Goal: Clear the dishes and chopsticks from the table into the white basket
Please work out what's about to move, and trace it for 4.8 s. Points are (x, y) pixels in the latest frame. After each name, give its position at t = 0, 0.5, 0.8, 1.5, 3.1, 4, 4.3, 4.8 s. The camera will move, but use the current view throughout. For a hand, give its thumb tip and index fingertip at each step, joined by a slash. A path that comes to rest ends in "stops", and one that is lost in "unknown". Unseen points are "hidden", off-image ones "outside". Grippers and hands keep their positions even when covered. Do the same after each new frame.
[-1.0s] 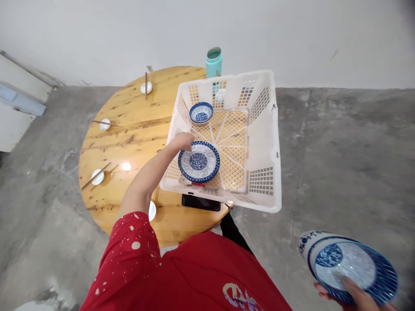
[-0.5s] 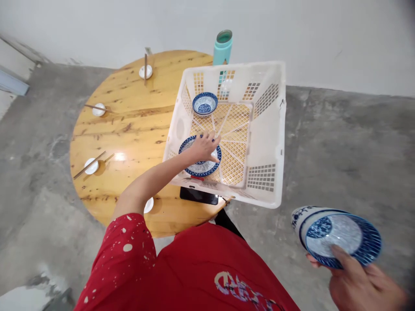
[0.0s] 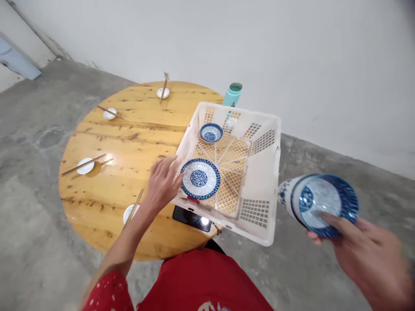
stack of blue-and-white bowls: hidden (223, 127) (218, 129) hidden (212, 136) stops
wooden chopsticks: (134, 207) (134, 207) (134, 207) (134, 207) (134, 207) (117, 238) (152, 273) (121, 282)
left hand: (182, 174)/(183, 162) (134, 263)/(135, 256) (140, 267)/(142, 261) (141, 260)/(143, 256) (128, 236)/(122, 233) (125, 257)/(130, 257) (161, 292)/(167, 291) (129, 300)/(137, 277)

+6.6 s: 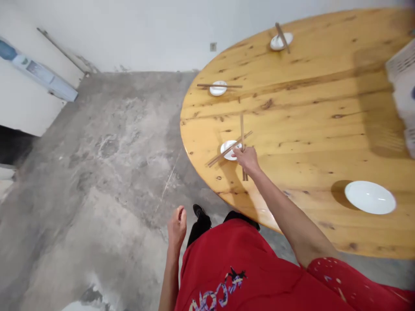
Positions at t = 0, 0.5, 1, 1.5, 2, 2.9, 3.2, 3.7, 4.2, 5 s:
wooden chopsticks: hidden (234, 142) (217, 130) (198, 118) (191, 99) (209, 88) (216, 92) (214, 100) (214, 94) (210, 71)
wooden chopsticks: (229, 149) (228, 150) (218, 130) (208, 108) (196, 97) (215, 81) hidden hidden hidden hidden
left hand: (185, 212)/(186, 209) (161, 182)/(166, 181) (165, 127)/(168, 129) (195, 89)/(198, 83) (204, 87)/(202, 91) (196, 97)/(192, 99) (194, 99)/(200, 99) (194, 101)/(195, 104) (203, 72)/(209, 81) (247, 40)/(252, 41)

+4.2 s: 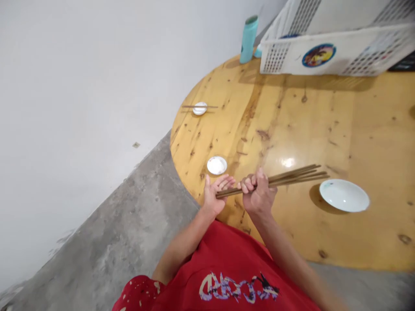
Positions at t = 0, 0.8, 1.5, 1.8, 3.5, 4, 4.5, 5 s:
wooden chopsticks: (272, 181) (240, 173) (221, 161) hidden (226, 158) (225, 158) (224, 158) (270, 194)
wooden chopsticks: (200, 106) (200, 106) (204, 106) (205, 118) hidden hidden hidden hidden
small white saucer: (200, 108) (200, 108) (200, 108) (200, 108) (200, 108) (200, 108) (204, 108) (217, 156)
left hand: (207, 174)/(227, 174) (191, 126)/(193, 124) (185, 109)/(188, 111) (193, 135)/(191, 140) (205, 143)/(205, 139) (197, 113)/(197, 119) (199, 112)/(200, 114) (210, 153)/(207, 155)
right hand: (261, 165)/(256, 184) (240, 160)/(243, 175) (220, 151)/(219, 167) unknown

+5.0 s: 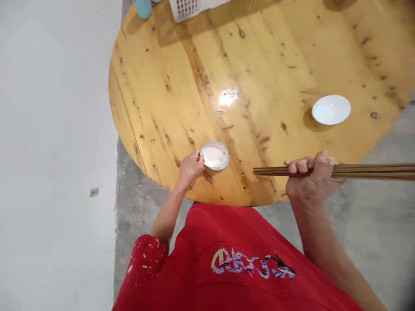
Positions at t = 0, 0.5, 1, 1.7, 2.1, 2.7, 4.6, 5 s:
wooden chopsticks: (336, 171) (368, 186) (358, 182) (409, 189) outside outside outside outside
small white saucer: (214, 155) (216, 156) (215, 156) (213, 153) (214, 154) (313, 115) (360, 75) outside
left hand: (202, 156)/(202, 161) (204, 158)/(203, 152) (206, 157)/(207, 157) (207, 157)/(206, 153) (207, 156)/(207, 153) (297, 121)/(294, 117) (353, 83)/(328, 92) outside
right hand: (318, 151)/(314, 171) (335, 165)/(328, 182) (335, 164)/(319, 183) (396, 171)/(366, 188) (406, 179)/(376, 196) outside outside outside

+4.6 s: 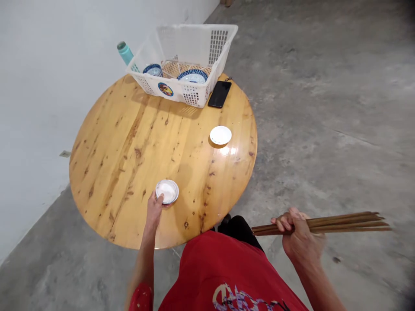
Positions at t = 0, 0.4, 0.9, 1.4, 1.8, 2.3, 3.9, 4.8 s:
wooden chopsticks: (321, 225) (319, 168) (375, 111) (377, 81) (342, 58) (287, 47) (262, 7) (247, 12)
small white saucer: (167, 191) (209, 145) (217, 136) (217, 137) (220, 138) (220, 133) hidden (168, 76)
left hand: (165, 193)/(164, 189) (203, 150)/(203, 147) (213, 141)/(209, 141) (214, 143)/(212, 145) (217, 138)/(214, 143) (220, 130)/(214, 141) unknown
right hand: (287, 206)/(294, 227) (289, 161)/(298, 180) (341, 113)/(352, 131) (348, 83)/(357, 102) (316, 66)/(329, 80) (269, 53)/(284, 61) (249, 14)/(263, 16) (236, 22)/(248, 23)

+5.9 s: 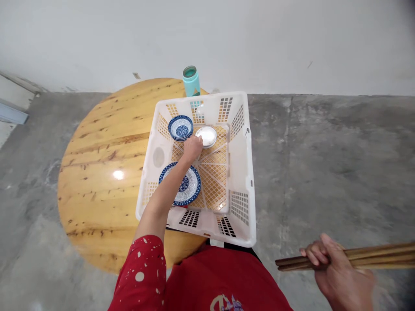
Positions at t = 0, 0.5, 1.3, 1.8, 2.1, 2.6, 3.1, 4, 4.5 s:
wooden chopsticks: (346, 258) (337, 232) (211, 181) (219, 178) (222, 177) (220, 179) (220, 181) (220, 190) (220, 190)
left hand: (200, 137)/(196, 142) (227, 192)/(229, 194) (215, 204)/(210, 198) (178, 196)/(172, 188) (178, 198)/(175, 191) stops
right hand: (317, 231)/(329, 260) (289, 189)/(318, 219) (208, 171)/(209, 175) unknown

